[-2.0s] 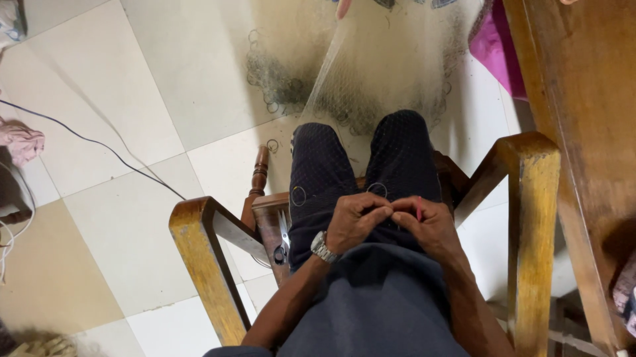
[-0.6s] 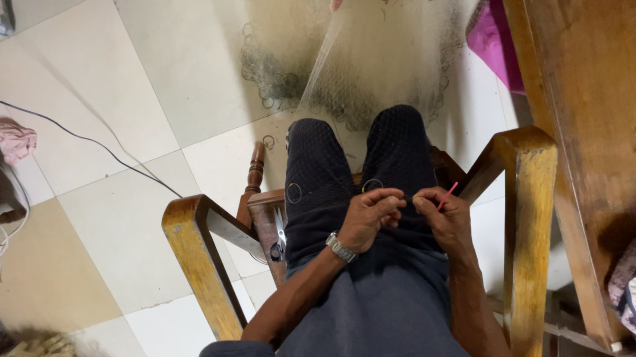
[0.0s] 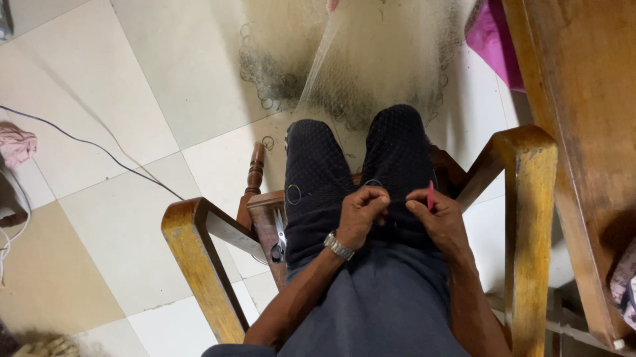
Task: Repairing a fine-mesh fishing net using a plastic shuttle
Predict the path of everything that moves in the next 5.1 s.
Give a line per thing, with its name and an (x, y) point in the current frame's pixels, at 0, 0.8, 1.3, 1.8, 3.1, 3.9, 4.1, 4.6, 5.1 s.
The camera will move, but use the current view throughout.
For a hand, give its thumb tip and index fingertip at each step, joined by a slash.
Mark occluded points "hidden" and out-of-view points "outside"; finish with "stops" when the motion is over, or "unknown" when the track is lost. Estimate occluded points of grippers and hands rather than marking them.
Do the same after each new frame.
pink plastic netting shuttle: (431, 197) (423, 174) (405, 179) (392, 172) (283, 232) (273, 234) (272, 229) (270, 231) (268, 238)
left hand: (387, 200)/(387, 198) (386, 173)/(384, 172) (383, 171)/(382, 171) (385, 174)/(381, 174) (382, 174)/(379, 175) (382, 171)/(379, 173) (381, 174)/(380, 176) (380, 176)/(375, 171) (383, 177)/(375, 170)
right hand: (409, 202)/(407, 198) (436, 184)/(428, 172) (426, 188)/(414, 178) (407, 179)/(402, 172) (303, 221)/(293, 222) (289, 229)/(277, 228) (288, 225)/(275, 222) (287, 227)/(275, 226) (283, 232)/(275, 231)

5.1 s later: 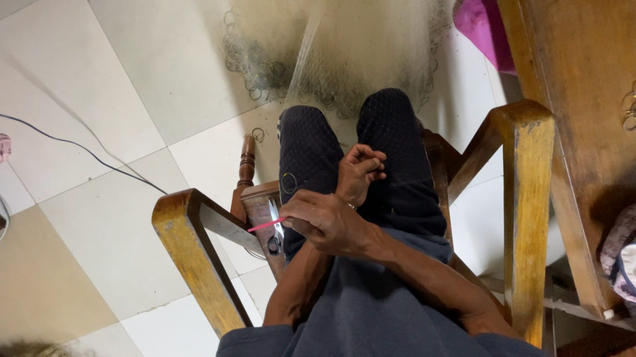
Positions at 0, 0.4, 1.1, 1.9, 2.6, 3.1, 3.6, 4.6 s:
pink plastic netting shuttle: (267, 225) (266, 229) (261, 231) (275, 215) (403, 155) (395, 173) (386, 159) (386, 157)
right hand: (283, 218)/(275, 218) (283, 221)/(277, 223) (278, 223)/(274, 226) (290, 208)/(281, 209) (414, 160)/(413, 157) (404, 179)/(401, 175) (401, 175)/(393, 156) (400, 169)/(392, 157)

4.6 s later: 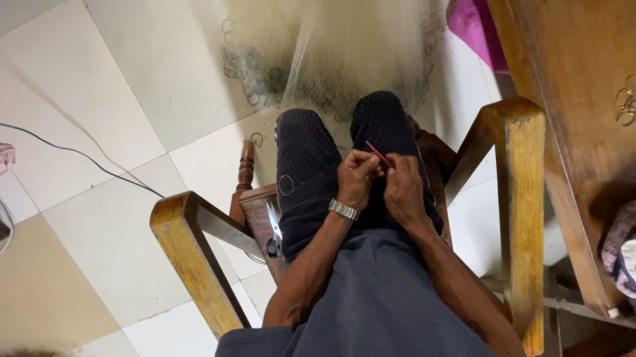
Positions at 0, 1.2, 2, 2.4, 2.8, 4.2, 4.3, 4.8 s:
pink plastic netting shuttle: (381, 156) (380, 146) (397, 150) (416, 150) (453, 154) (453, 181) (454, 179) (449, 164)
right hand: (395, 168)/(386, 156) (398, 144)/(383, 142) (398, 155)/(389, 145) (412, 148)/(406, 144) (442, 158)/(433, 153) (445, 187)/(437, 182) (446, 184)/(438, 181) (446, 169)/(439, 166)

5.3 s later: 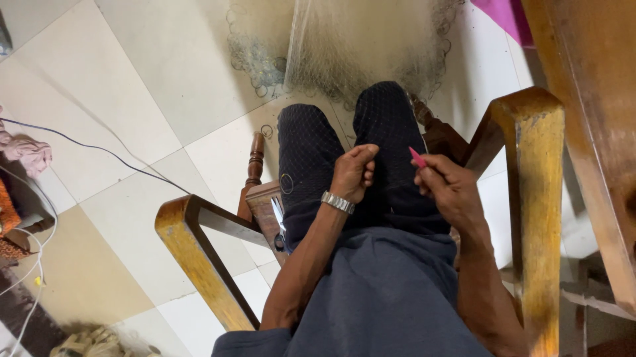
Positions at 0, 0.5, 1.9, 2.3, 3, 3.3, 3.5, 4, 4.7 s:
pink plastic netting shuttle: (419, 161) (393, 163) (307, 205) (305, 216) (310, 212) (309, 213) (309, 210) (307, 212) (290, 211)
left hand: (375, 148)/(375, 147) (369, 159)/(370, 157) (369, 164)/(372, 158) (376, 167)/(376, 161) (375, 169)/(376, 164) (375, 173)/(376, 166) (375, 174)/(375, 167) (371, 172)/(374, 165) (376, 170)/(373, 164)
right hand: (423, 168)/(413, 163) (408, 166)/(399, 161) (338, 187)/(331, 179) (333, 196)/(326, 188) (330, 205)/(322, 199) (328, 210)/(319, 205) (331, 207)/(319, 199) (327, 209)/(317, 201) (307, 212)/(299, 205)

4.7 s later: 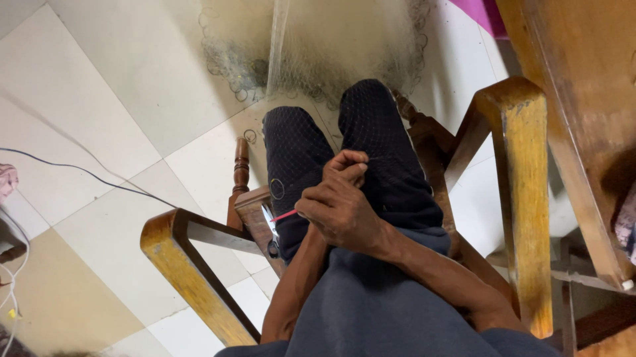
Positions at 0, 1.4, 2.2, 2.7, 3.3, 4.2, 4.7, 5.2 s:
pink plastic netting shuttle: (286, 215) (247, 241) (230, 267) (226, 281) (226, 287) (377, 170) (380, 172) (372, 164)
right hand: (305, 214)/(295, 207) (266, 240)/(258, 232) (255, 261)/(246, 251) (252, 274)/(242, 262) (251, 278)/(245, 265) (389, 173)/(386, 171) (394, 176)/(387, 171) (389, 172)/(379, 165)

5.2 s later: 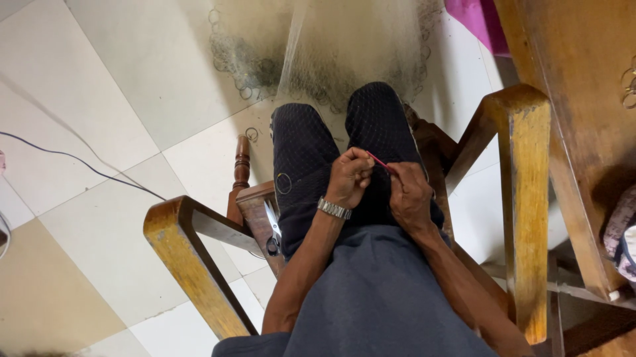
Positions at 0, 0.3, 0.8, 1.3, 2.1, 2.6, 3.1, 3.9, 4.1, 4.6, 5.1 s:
pink plastic netting shuttle: (381, 163) (374, 155) (376, 158) (366, 117) (397, 117) (392, 123) (391, 139) (398, 140) (396, 147) (400, 162) (395, 163)
right hand: (396, 172)/(388, 164) (388, 164)/(380, 155) (380, 141)/(378, 138) (363, 107)/(358, 109) (424, 123)/(404, 113) (417, 127)/(398, 117) (399, 145)/(393, 137) (406, 146)/(400, 139) (404, 151)/(397, 144) (414, 164)/(406, 158) (410, 166)/(402, 159)

